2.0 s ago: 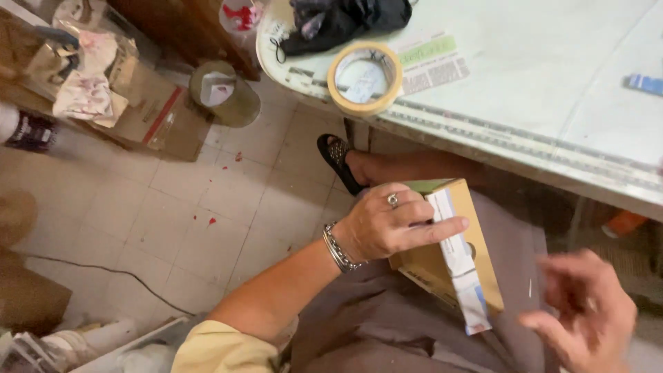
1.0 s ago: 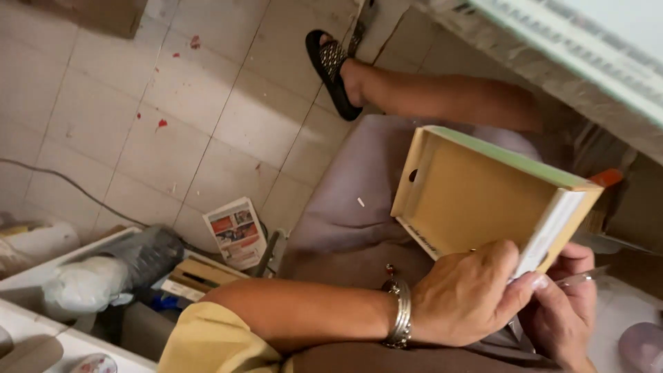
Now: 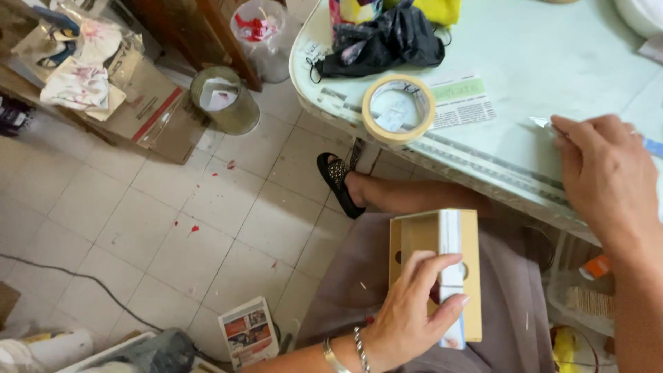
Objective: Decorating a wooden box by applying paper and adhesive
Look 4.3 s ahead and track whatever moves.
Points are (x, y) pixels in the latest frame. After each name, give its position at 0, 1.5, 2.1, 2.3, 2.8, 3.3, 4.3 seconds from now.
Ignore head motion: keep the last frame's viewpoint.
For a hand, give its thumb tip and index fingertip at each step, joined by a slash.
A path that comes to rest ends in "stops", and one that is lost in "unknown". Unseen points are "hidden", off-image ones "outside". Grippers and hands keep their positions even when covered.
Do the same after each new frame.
shallow wooden box with paper trim: (435, 271) (491, 304) stops
masking tape roll: (398, 108) (524, 279) (538, 305) (532, 297) (529, 313) (529, 291) (509, 361)
silver craft knife: (549, 127) (635, 154) stops
left hand: (463, 299)/(457, 258) (504, 335)/(508, 339) (528, 332)/(545, 290) (530, 344)/(517, 254) (526, 330)/(541, 301) (528, 337)/(516, 282) (529, 349)/(517, 342)
right hand: (561, 139)/(558, 118) (550, 331)/(536, 317) (544, 345)/(510, 304) (535, 350)/(505, 313) (503, 364)/(503, 313) (552, 333)/(566, 294) (551, 322)/(554, 312)

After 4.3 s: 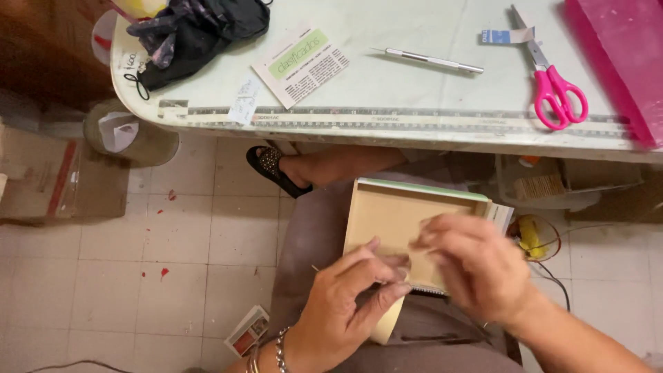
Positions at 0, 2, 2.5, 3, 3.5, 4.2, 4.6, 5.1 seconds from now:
masking tape roll: (385, 311) (373, 335) (380, 334) (381, 321) (382, 323) (388, 313) (389, 354) (379, 352)
pink-handled scissors: (548, 75) (624, 288) (506, 324) (470, 325) (468, 310) (468, 273) (416, 288) (429, 315)
small piece of masking tape: hidden hidden hidden hidden hidden (394, 272) (399, 309) (370, 271)
left hand: (406, 289)/(400, 285) (371, 316)/(370, 287) (383, 310)/(375, 286) (387, 325)/(379, 290) (390, 325)/(382, 291) (394, 311)/(385, 281) (399, 329)/(393, 288) (383, 314)/(375, 284)
right hand: (434, 249)/(430, 240) (596, 282)/(611, 241) outside/(492, 319) outside/(454, 304) (497, 353)/(449, 294) (471, 327)/(456, 279) (416, 327)/(402, 288) (431, 360)/(416, 314)

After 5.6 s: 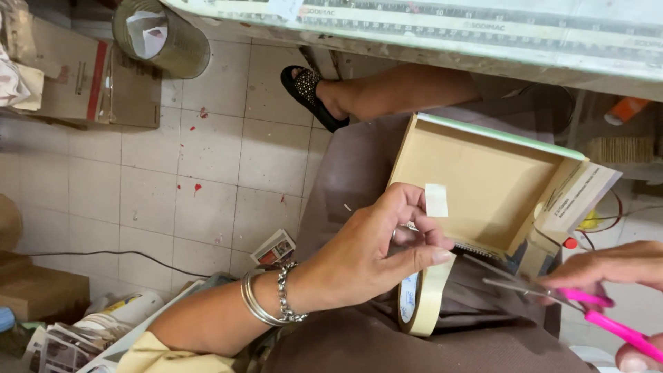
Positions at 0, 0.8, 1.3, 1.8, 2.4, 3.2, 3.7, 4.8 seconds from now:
shallow wooden box with paper trim: (485, 189) (485, 189) (485, 189) (485, 189) (485, 189) (485, 189) (485, 186) (426, 206)
masking tape roll: (422, 296) (422, 297) (422, 296) (429, 190) outside stops
pink-handled scissors: (565, 297) (542, 305) (539, 297) outside outside stops
small piece of masking tape: (436, 200) (441, 197) (426, 189) (362, 119) outside (565, 144) (564, 109) (401, 164)
small piece of masking tape: hidden (446, 265) (440, 233) (411, 104) (576, 126) outside (661, 176) (524, 178)
left hand: (443, 252)/(432, 217) (449, 249)/(435, 213) (440, 239)/(426, 209) (406, 164)/(380, 101) outside (572, 179)/(580, 133) (532, 150)/(561, 108) (463, 204)/(409, 171)
right hand: (536, 284)/(542, 308) (556, 350)/(508, 286) (560, 325)/(518, 281) outside (611, 137)/(636, 83) outside (546, 222)/outside (467, 244)/(538, 180)

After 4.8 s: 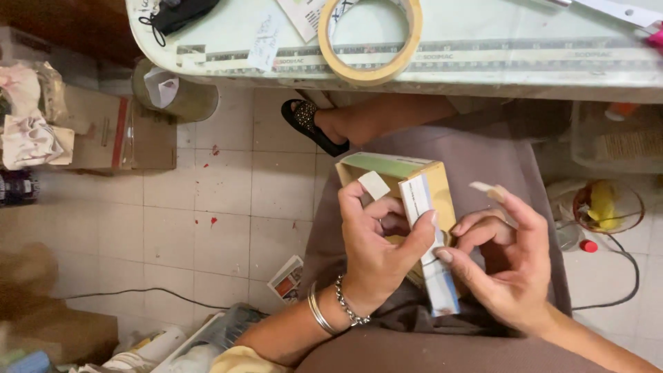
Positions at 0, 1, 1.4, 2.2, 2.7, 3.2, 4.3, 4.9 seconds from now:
shallow wooden box with paper trim: (404, 223) (407, 226) (408, 218) (399, 205) (395, 202) (398, 199) (412, 231) (415, 235)
small piece of masking tape: (373, 185) (387, 203) (414, 207) (460, 235) (436, 256) (440, 251) hidden hidden
small piece of masking tape: (485, 189) (444, 207) (445, 185) (426, 165) (422, 160) (427, 154) hidden hidden
left hand: (433, 218)/(382, 191) (446, 230)/(398, 203) (443, 233)/(410, 202) (431, 258)/(426, 219) (438, 283)/(425, 201) (438, 283)/(425, 199) (447, 264)/(475, 228) (483, 256)/(495, 259)
right hand: (443, 256)/(497, 189) (436, 203)/(495, 198) (472, 186)/(466, 161) (469, 238)/(480, 237) (443, 260)/(458, 263) (440, 252)/(468, 243) (507, 228)/(487, 208) (509, 246)/(495, 227)

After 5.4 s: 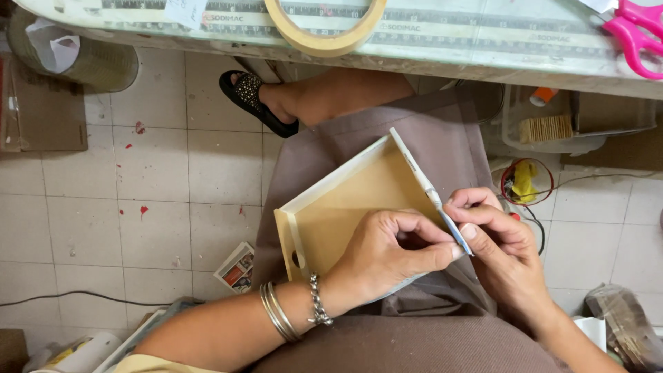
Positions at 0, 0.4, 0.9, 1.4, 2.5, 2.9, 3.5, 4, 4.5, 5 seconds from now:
shallow wooden box with paper trim: (371, 220) (367, 216) (368, 215) (367, 215) (397, 195) (386, 207) stops
masking tape roll: (325, 12) (325, 12) (325, 12) (325, 12) (325, 12) outside (445, 200) (446, 210) (409, 180) (410, 188)
left hand: (456, 251)/(451, 252) (455, 245)/(452, 244) (463, 249)/(457, 251) (457, 240)/(458, 245) (456, 199)/(463, 170) (362, 50)/(354, 21) (386, 212)/(398, 220) (396, 233)/(401, 232) (439, 230)/(421, 191) (441, 235)/(425, 217)
right hand: (464, 230)/(449, 214) (475, 243)/(455, 210) (462, 249)/(456, 214) (466, 247)/(459, 224) (475, 228)/(479, 203) (503, 202)/(528, 170) (502, 152)/(459, 135) (538, 159)/(468, 116) (425, 228)/(437, 189) (447, 207)/(457, 206)

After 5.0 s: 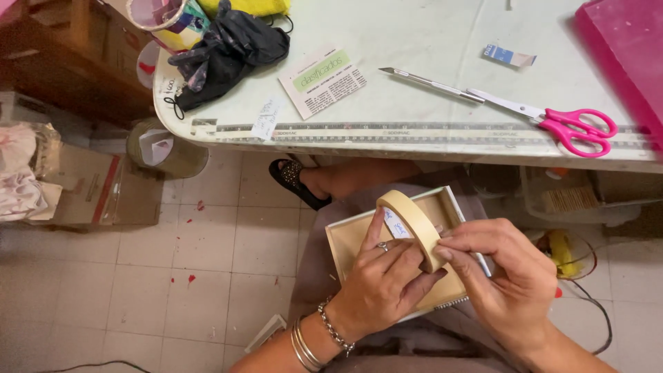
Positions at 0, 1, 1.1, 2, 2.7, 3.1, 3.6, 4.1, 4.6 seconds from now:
masking tape roll: (410, 232) (411, 223) (420, 228) (383, 232) (372, 243) (373, 234) (361, 121) (351, 129) (351, 129)
pink-handled scissors: (549, 119) (549, 119) (549, 119) (607, 150) (475, 262) (477, 255) (550, 294) (537, 323) (559, 346)
longer piece of masking tape: hidden hidden hidden hidden hidden (421, 202) (502, 245) (480, 278) (499, 289)
left hand: (441, 271)/(428, 258) (423, 252)/(400, 214) (424, 256)/(414, 223) (396, 243)/(388, 241) (392, 240)/(384, 238) (390, 239)/(382, 214) (379, 126)/(363, 118) (485, 269)/(481, 270) (494, 290)/(498, 263)
right hand: (441, 247)/(447, 245) (464, 255)/(455, 258) (452, 247)/(446, 249) (581, 162)/(574, 144) (491, 312)/(462, 242) (498, 284)/(473, 241) (562, 321)/(548, 277) (560, 335)/(535, 304) outside/(577, 310)

